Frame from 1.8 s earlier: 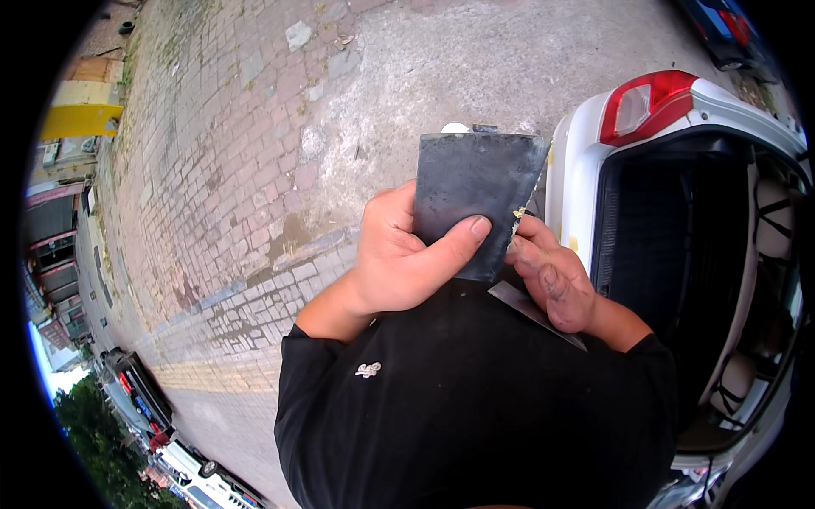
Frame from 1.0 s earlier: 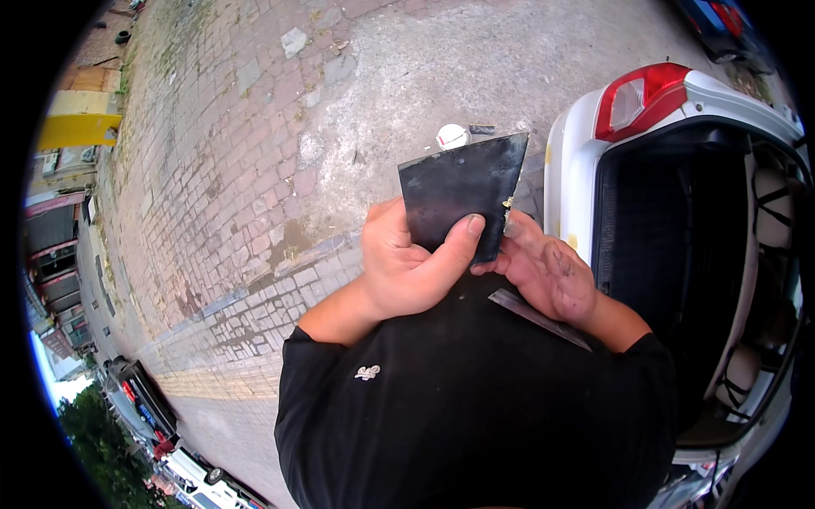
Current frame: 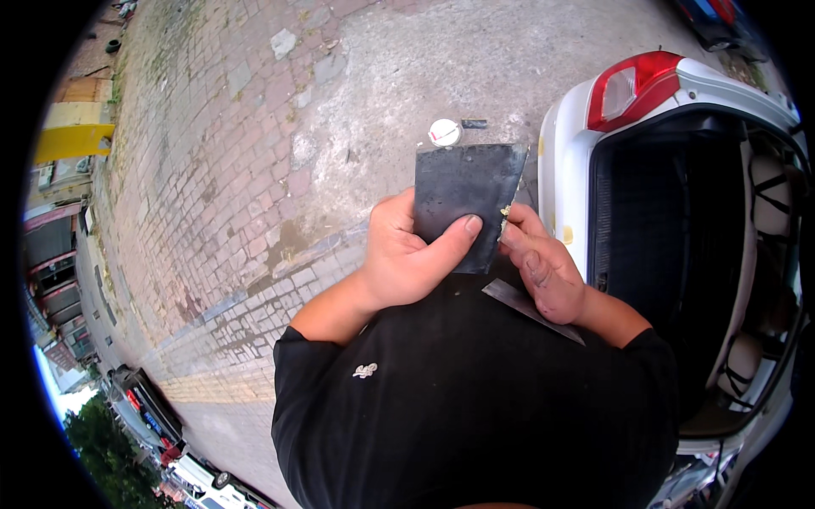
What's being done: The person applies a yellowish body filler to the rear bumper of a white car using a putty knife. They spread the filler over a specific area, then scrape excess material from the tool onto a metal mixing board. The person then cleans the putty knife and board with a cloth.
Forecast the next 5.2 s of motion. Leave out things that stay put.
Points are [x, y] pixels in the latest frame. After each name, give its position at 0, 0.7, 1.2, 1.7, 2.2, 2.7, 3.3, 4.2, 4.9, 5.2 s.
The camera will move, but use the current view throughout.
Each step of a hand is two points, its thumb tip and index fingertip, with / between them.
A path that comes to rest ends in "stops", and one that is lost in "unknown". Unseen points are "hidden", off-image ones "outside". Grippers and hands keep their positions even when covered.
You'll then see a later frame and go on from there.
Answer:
dark steel filler spreader: [466, 204] [458, 194] [437, 183] [471, 202] [380, 171] [423, 187] [459, 199] [473, 204] [465, 206] [476, 209]
mottled steel filler spreader: [530, 309] [529, 304] [529, 298] [535, 296] [542, 299] [538, 304] [541, 298] [543, 297] [539, 309] [538, 311]
left hand: [473, 220]/[476, 202] [469, 213]/[473, 195] [452, 204]/[451, 181] [475, 220]/[481, 202] [374, 176]/[377, 160] [429, 207]/[431, 182] [467, 215]/[473, 194] [480, 224]/[487, 203] [473, 224]/[480, 202] [481, 224]/[488, 210]
right hand: [534, 258]/[483, 222] [527, 265]/[494, 220] [536, 253]/[488, 214] [553, 224]/[479, 208] [632, 220]/[513, 156] [517, 252]/[520, 235] [523, 237]/[543, 228] [525, 232]/[540, 223] [517, 245]/[540, 238] [518, 246]/[539, 240]

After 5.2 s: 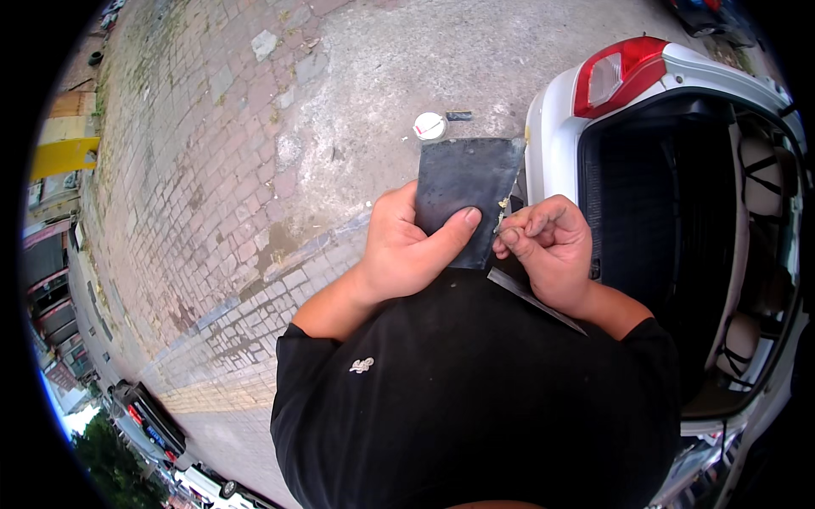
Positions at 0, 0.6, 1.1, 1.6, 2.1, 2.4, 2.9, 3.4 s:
dark steel filler spreader: [466, 199] [478, 199] [457, 189] [455, 178] [432, 147] [541, 148] [544, 113] [522, 185]
mottled steel filler spreader: [535, 300] [540, 298] [537, 292] [536, 295] [535, 280] [547, 261] [522, 205] [432, 129]
left hand: [472, 214]/[479, 199] [476, 219]/[488, 199] [459, 200]/[469, 183] [445, 172]/[462, 165] [397, 150]/[442, 127] [515, 235]/[521, 173] [524, 214]/[524, 189] [429, 136]/[406, 99]
right hand: [511, 235]/[532, 227] [512, 233]/[531, 225] [521, 225]/[523, 195] [492, 238]/[498, 212] [534, 262]/[482, 220] [543, 175]/[506, 177] [531, 135]/[514, 119] [529, 215]/[504, 182]

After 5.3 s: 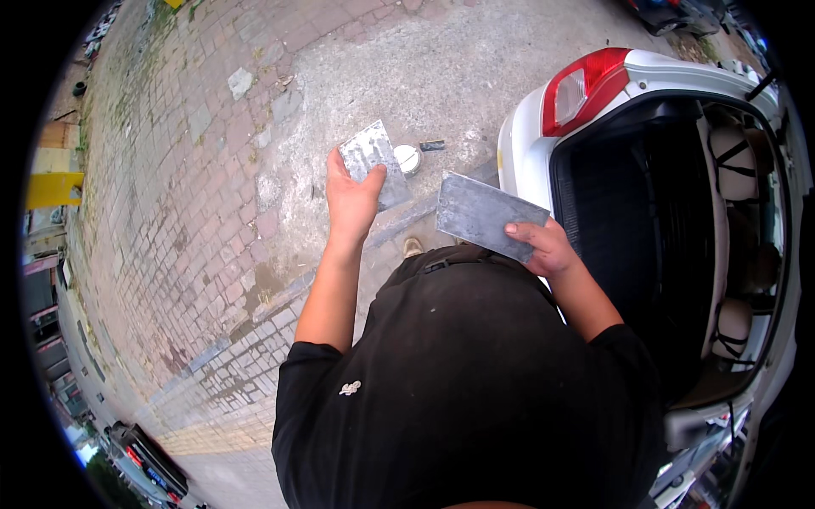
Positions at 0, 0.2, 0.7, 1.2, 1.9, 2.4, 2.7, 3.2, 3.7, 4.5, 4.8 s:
dark steel filler spreader: [489, 216] [481, 219] [508, 240] [514, 236] [523, 243] [517, 201] [516, 197] [528, 192] [501, 197] [470, 192] [479, 191]
mottled steel filler spreader: [374, 165] [424, 192] [449, 192] [456, 196] [505, 210] [455, 182] [477, 270] [456, 179] [452, 177] [423, 180] [426, 176]
left hand: [383, 166]/[368, 143] [425, 190]/[429, 161] [459, 196]/[444, 170] [474, 211]/[458, 174] [500, 234]/[496, 196] [446, 201]/[454, 171] [465, 266]/[485, 240] [457, 196]/[466, 160] [459, 180]/[449, 158] [426, 184]/[414, 167] [435, 183]/[423, 164]
right hand: [509, 228]/[492, 209] [495, 217]/[483, 196] [553, 265]/[475, 188] [553, 265]/[480, 193] [538, 285]/[478, 204] [499, 264]/[516, 150] [499, 251]/[512, 146] [540, 247]/[504, 152] [523, 181]/[510, 183] [545, 211]/[608, 159] [530, 202]/[564, 156]

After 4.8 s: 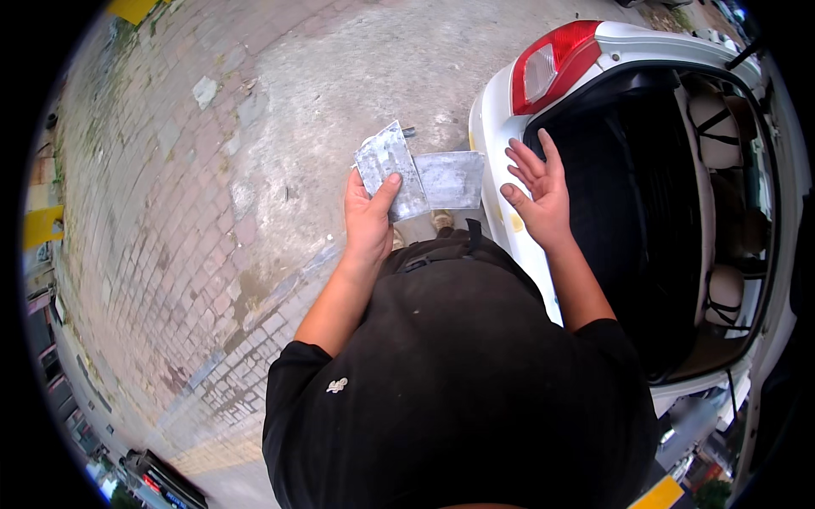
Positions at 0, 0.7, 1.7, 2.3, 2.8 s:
dark steel filler spreader: [447, 181] [499, 212] [472, 201] [504, 149] [471, 45]
mottled steel filler spreader: [391, 172] [368, 256] [412, 196] [428, 143] [484, 73]
left hand: [400, 178]/[387, 159] [370, 264]/[368, 261] [405, 207]/[399, 193] [420, 145]/[427, 132] [471, 30]/[448, 17]
right hand: [502, 189]/[535, 136] [501, 213]/[497, 213] [483, 209]/[466, 200] [510, 167]/[516, 153] [488, 85]/[487, 69]

